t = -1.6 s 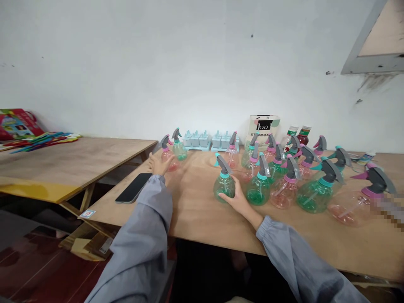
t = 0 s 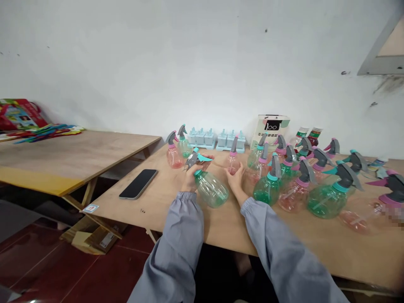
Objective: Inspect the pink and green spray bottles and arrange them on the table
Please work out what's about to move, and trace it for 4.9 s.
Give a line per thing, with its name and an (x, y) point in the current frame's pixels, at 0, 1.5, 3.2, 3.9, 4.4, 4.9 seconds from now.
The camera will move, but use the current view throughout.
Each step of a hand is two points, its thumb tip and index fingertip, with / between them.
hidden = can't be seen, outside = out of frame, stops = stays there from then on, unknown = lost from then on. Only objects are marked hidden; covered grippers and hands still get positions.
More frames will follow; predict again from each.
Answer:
pale green spray bottle with teal collar: (208, 183) (216, 190) (160, 165) (165, 165) stops
pink spray bottle: (233, 162) (239, 181) (238, 182) (242, 183) (231, 185) (230, 191)
deep green spray bottle with teal collar: (268, 185) (268, 185) (268, 185) (268, 185) (268, 185) (257, 185)
left hand: (203, 167)/(206, 155) (208, 170)/(211, 165) (166, 152)/(161, 150) (248, 176)/(239, 160) (230, 168)/(229, 158) (222, 164)/(223, 163)
right hand: (226, 170)/(240, 162) (232, 193)/(243, 180) (232, 194)/(244, 180) (230, 194)/(244, 182) (264, 197)/(285, 185) (252, 184)/(264, 168)

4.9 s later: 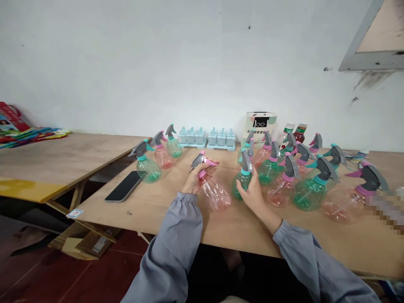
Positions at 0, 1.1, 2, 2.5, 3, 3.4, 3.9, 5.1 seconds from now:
pink spray bottle: (213, 189) (215, 190) (173, 185) (127, 186) stops
deep green spray bottle with teal collar: (243, 181) (242, 182) (242, 182) (242, 182) (241, 182) (241, 182) (228, 186) (217, 196)
pink spray bottle: (250, 154) (250, 154) (250, 154) (250, 154) (250, 154) (250, 154) (250, 154) (247, 178)
left hand: (207, 162)/(209, 161) (212, 162)/(214, 164) (178, 160)/(175, 156) (131, 164)/(123, 161) (129, 163)/(104, 152) (104, 161)/(63, 165) (237, 182)/(221, 159) (214, 174)/(218, 167)
right hand: (238, 181)/(250, 164) (237, 183)/(247, 171) (237, 183)/(247, 171) (237, 183)/(246, 172) (237, 183)/(245, 172) (237, 183)/(245, 172) (221, 194)/(228, 175) (240, 179)/(249, 169)

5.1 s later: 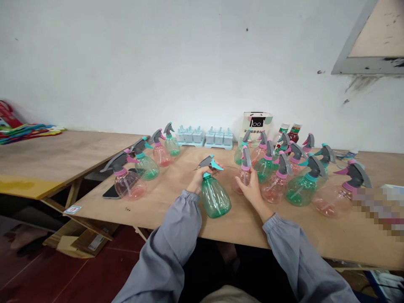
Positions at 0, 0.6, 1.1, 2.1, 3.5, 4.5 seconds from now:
deep green spray bottle with teal collar: (214, 193) (211, 195) (211, 195) (190, 175) (189, 142) (189, 142)
pink spray bottle: (244, 176) (244, 176) (243, 176) (243, 176) (238, 176) (211, 180)
left hand: (211, 171)/(215, 165) (208, 173)/(212, 169) (209, 172)/(214, 167) (196, 163)/(192, 157) (205, 144)/(197, 137) (211, 161)/(210, 157)
right hand: (237, 177)/(246, 167) (237, 177)/(246, 166) (237, 177)/(246, 166) (237, 177)/(245, 167) (230, 180)/(239, 168) (235, 151)/(250, 147)

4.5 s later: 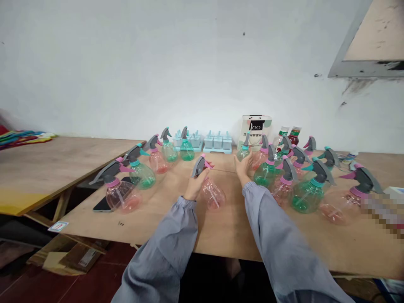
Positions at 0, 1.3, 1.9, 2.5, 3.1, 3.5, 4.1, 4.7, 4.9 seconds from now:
pink spray bottle: (211, 189) (211, 194) (210, 195) (210, 197) (178, 177) (176, 171) (176, 157) stops
pale green spray bottle with teal collar: (244, 152) (240, 182) (241, 182) (241, 181) (241, 181) (240, 182) (241, 182) (227, 188) (222, 187)
left hand: (210, 167)/(209, 163) (201, 173)/(204, 167) (201, 173)/(203, 169) (206, 174)/(207, 172) (184, 160)/(180, 156) (182, 174)/(170, 168) (185, 159)/(168, 151) (235, 173)/(229, 160) (225, 170)/(222, 160)
right hand: (235, 155)/(250, 150) (235, 188)/(247, 172) (235, 187)/(247, 172) (235, 187)/(247, 172) (235, 187)/(246, 173) (234, 188)/(246, 173) (234, 188)/(245, 173) (241, 196)/(243, 180) (279, 191)/(289, 180)

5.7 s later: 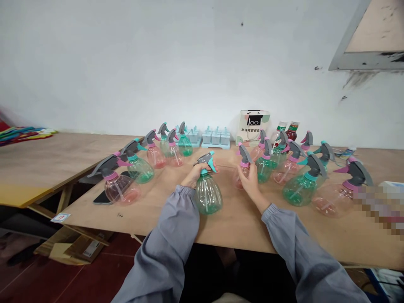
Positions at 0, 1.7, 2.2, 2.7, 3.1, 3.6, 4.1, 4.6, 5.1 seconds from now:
pale green spray bottle with teal collar: hidden (188, 176) (162, 166) stops
pink spray bottle: (244, 172) (243, 173) (243, 174) (243, 174) (240, 175) (228, 176) (221, 182) (218, 185) (218, 186)
green spray bottle with pink collar: (263, 166) (263, 166) (263, 166) (263, 166) (263, 166) (263, 166) (262, 165) (241, 175) (241, 175)
right hand: (238, 167)/(242, 165) (238, 170)/(242, 167) (238, 170)/(242, 167) (238, 170)/(242, 167) (236, 172)/(237, 167) (226, 186)/(225, 171) (261, 162)/(274, 155) (238, 173)/(241, 167) (238, 173)/(240, 167)

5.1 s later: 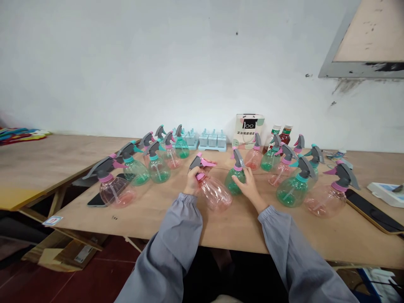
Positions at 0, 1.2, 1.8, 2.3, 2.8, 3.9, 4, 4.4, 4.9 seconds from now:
pink spray bottle: (212, 188) (212, 191) (171, 185) (143, 184) stops
green spray bottle with pink collar: (236, 177) (236, 178) (236, 178) (236, 178) (235, 178) (213, 185) (215, 185) (210, 183) (211, 185)
pink spray bottle: (254, 155) (254, 155) (254, 155) (254, 155) (254, 155) (247, 160) (246, 164) (240, 175) (239, 174)
left hand: (202, 171)/(205, 165) (204, 171)/(205, 168) (184, 163)/(181, 159) (145, 162)/(140, 163) unknown
right hand: (233, 175)/(235, 169) (233, 175)/(236, 168) (232, 175)/(235, 169) (233, 175)/(236, 169) (232, 176)/(235, 169) (243, 159)/(254, 155) (241, 163)/(252, 157) (236, 175)/(245, 166) (236, 175)/(245, 166)

